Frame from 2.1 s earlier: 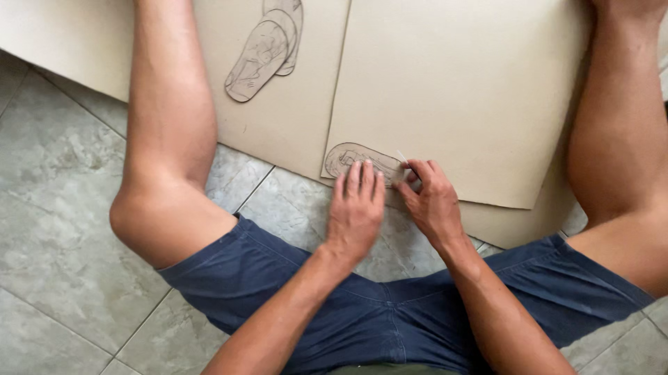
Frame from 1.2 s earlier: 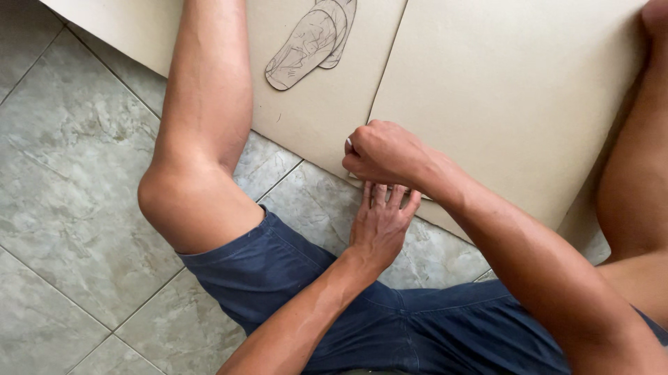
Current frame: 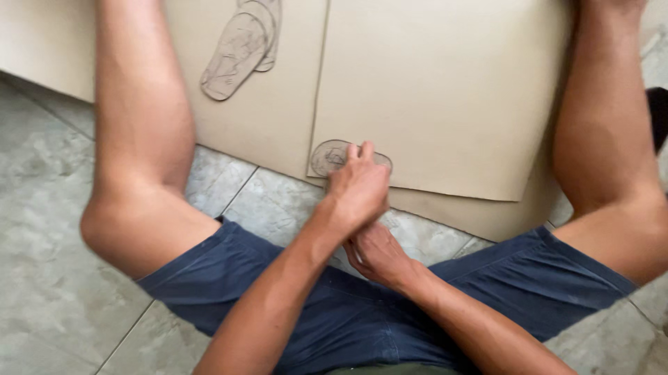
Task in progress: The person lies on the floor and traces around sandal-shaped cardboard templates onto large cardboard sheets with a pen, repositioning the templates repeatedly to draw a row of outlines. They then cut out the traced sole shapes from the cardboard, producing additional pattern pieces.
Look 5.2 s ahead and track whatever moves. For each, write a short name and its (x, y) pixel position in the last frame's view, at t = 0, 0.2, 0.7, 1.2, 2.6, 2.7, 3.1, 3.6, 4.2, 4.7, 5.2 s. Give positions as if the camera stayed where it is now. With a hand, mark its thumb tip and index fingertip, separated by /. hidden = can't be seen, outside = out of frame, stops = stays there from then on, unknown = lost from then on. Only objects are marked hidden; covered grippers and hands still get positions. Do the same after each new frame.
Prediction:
sandal-shaped cardboard template: (351, 160) (350, 159) (351, 162) (350, 162) (356, 129) (356, 129) (355, 128) (356, 127) (357, 140) stops
thin pen: hidden hidden (358, 232) (423, 198) (411, 140) (411, 142) (410, 134) (406, 136) (332, 97) (298, 101) (300, 98)
left hand: (374, 193)/(378, 185) (375, 199)/(375, 193) (365, 170)/(377, 173) (360, 169)/(372, 162) (324, 140)/(315, 119) (324, 141)/(314, 119) (324, 140)/(315, 120) (352, 152)/(363, 127) (362, 169)/(373, 137) (363, 167)/(378, 136) (362, 166)/(378, 134)
right hand: (344, 234)/(332, 209) (321, 220)/(314, 185) (362, 213)/(355, 192) (413, 182)/(405, 170) (390, 144)/(399, 131) (390, 144)/(400, 130) (389, 144)/(398, 129) (391, 142)/(397, 129) (327, 108)/(323, 115) (310, 113)/(326, 115) (312, 106)/(329, 112)

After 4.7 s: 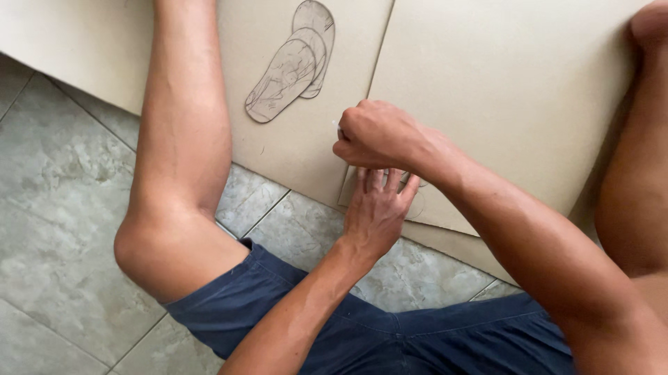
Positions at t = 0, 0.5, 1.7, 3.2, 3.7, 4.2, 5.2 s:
sandal-shaped cardboard template: (388, 173) (388, 171) (392, 156) (405, 121) stops
thin pen: (339, 128) (340, 125) hidden (463, 139) (463, 145) (465, 138) (470, 123)
left hand: (396, 199)/(415, 170) (395, 198)/(415, 168) (411, 187)/(412, 185) (371, 131)/(363, 111) (373, 134)/(366, 112) (411, 167)/(424, 133) (419, 160)/(431, 131)
right hand: (349, 142)/(366, 145) (352, 134)/(368, 141) (348, 203)/(352, 168) (436, 138)/(451, 128) (438, 141)/(451, 130) (456, 116)/(459, 119) (456, 121)/(446, 122)

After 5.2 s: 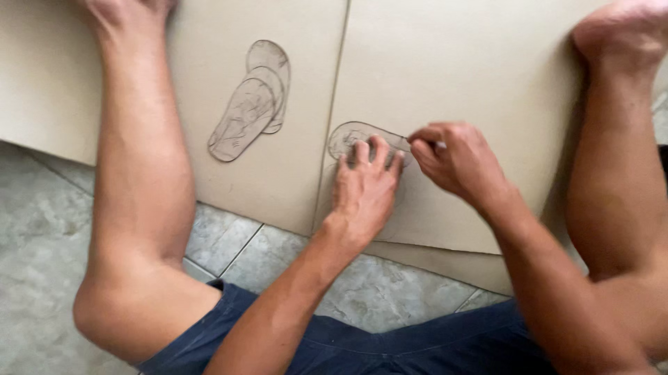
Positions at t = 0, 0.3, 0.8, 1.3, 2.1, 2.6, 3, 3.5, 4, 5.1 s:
sandal-shaped cardboard template: (369, 143) (370, 144) (370, 143) (368, 144) (366, 148) (362, 132) (353, 123) (363, 173) (323, 250) (362, 173)
thin pen: (430, 143) (386, 227) (413, 211) (444, 193) (447, 206) (445, 197) (447, 195) (451, 200) (371, 220) (414, 182)
large cardboard sheet: (451, 125) (451, 125) (451, 125) (451, 125) (451, 125) (451, 125) (451, 125) (476, 140) (445, 160) (445, 160)
left hand: (387, 181)/(396, 152) (384, 174)/(392, 169) (387, 172)/(391, 168) (376, 157)/(391, 149) (344, 144)/(327, 137) (355, 162)/(322, 134) (340, 146)/(314, 129) (351, 198)/(343, 195) (344, 227)/(348, 227) (330, 185)/(319, 167)
right hand: (416, 142)/(408, 143) (373, 221)/(361, 203) (331, 200)/(333, 167) (437, 172)/(435, 157) (440, 207)/(432, 198) (436, 198)/(427, 190) (438, 196)/(429, 187) (440, 200)/(430, 193) (372, 226)/(360, 226) (398, 185)/(407, 172)

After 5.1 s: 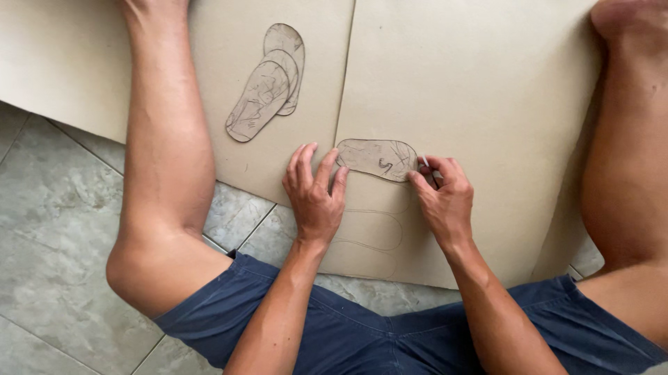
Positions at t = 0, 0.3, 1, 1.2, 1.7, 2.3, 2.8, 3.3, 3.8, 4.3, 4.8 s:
sandal-shaped cardboard template: (377, 158) (375, 159) (376, 158) (372, 168) (375, 164) (376, 157) (377, 157) (376, 159) (364, 144) (385, 120) (384, 120)
thin pen: (429, 169) (420, 170) (401, 131) (361, 137) (347, 123) (393, 245) (408, 230) (423, 214) (424, 163) (440, 128) (434, 131)
left hand: (345, 170)/(334, 151) (345, 169)/(333, 150) (382, 195)/(394, 165) (384, 196)/(395, 171) (388, 194)/(399, 163) (391, 187)/(399, 182) (395, 183)/(397, 182) (390, 169)/(400, 170) (365, 127)/(370, 119) (351, 136)/(340, 117) (351, 137)/(340, 119)
right hand: (412, 172)/(422, 159) (411, 172)/(420, 160) (406, 129)/(390, 132) (350, 149)/(344, 149) (346, 132)/(354, 140) (375, 229)/(366, 215) (332, 208)/(334, 171) (420, 196)/(419, 178) (406, 153)/(401, 145) (423, 129)/(432, 118) (418, 137)/(431, 119)

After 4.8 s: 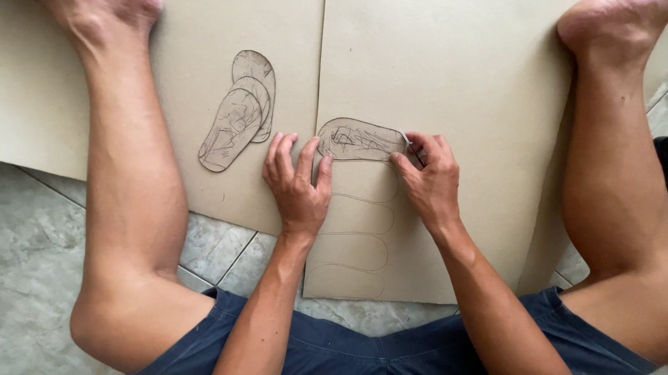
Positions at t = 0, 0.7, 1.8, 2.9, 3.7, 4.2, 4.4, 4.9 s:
sandal-shaped cardboard template: (361, 140) (362, 139) (358, 139) (362, 138) (367, 102) stops
thin pen: (411, 148) (396, 101) (400, 117) (397, 198) (415, 95) (424, 99) (423, 102) (417, 107)
left hand: (329, 158)/(317, 141) (370, 185)/(381, 149) (379, 178)/(390, 146) (377, 154)/(389, 155) (317, 111)/(307, 87) (330, 117)/(319, 98) (331, 116)/(320, 97) (331, 114)/(324, 91)
right hand: (396, 154)/(407, 136) (398, 95)/(382, 99) (386, 117)/(381, 123) (394, 184)/(392, 172) (397, 107)/(410, 92) (398, 113)/(412, 95) stops

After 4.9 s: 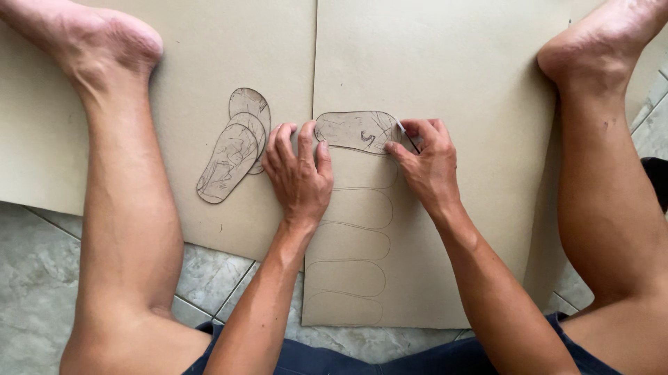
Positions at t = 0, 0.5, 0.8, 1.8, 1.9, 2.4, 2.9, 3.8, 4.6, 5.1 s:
sandal-shaped cardboard template: (358, 131) (358, 131) (357, 146) (358, 130) (359, 131) (360, 132) (359, 127) (306, 205) (311, 203) (286, 206)
thin pen: (407, 135) (400, 94) (328, 104) (364, 221) (363, 217) (357, 195) (444, 200) (384, 308) (394, 287) (368, 242)
left hand: (324, 143)/(316, 122) (377, 169)/(378, 138) (373, 170)/(385, 142) (380, 163)/(385, 157) (384, 166)/(388, 158) (377, 139)/(383, 137) (357, 138)/(368, 108) (294, 208)/(290, 189) (301, 204)/(299, 190) (270, 204)/(270, 194)
right hand: (390, 144)/(401, 126) (398, 84)/(383, 95) (325, 120)/(319, 126) (348, 201)/(340, 181) (329, 195)/(325, 160) (356, 180)/(356, 172) (418, 179)/(418, 172) (352, 302)/(346, 291) (368, 277)/(365, 271) (344, 234)/(342, 231)

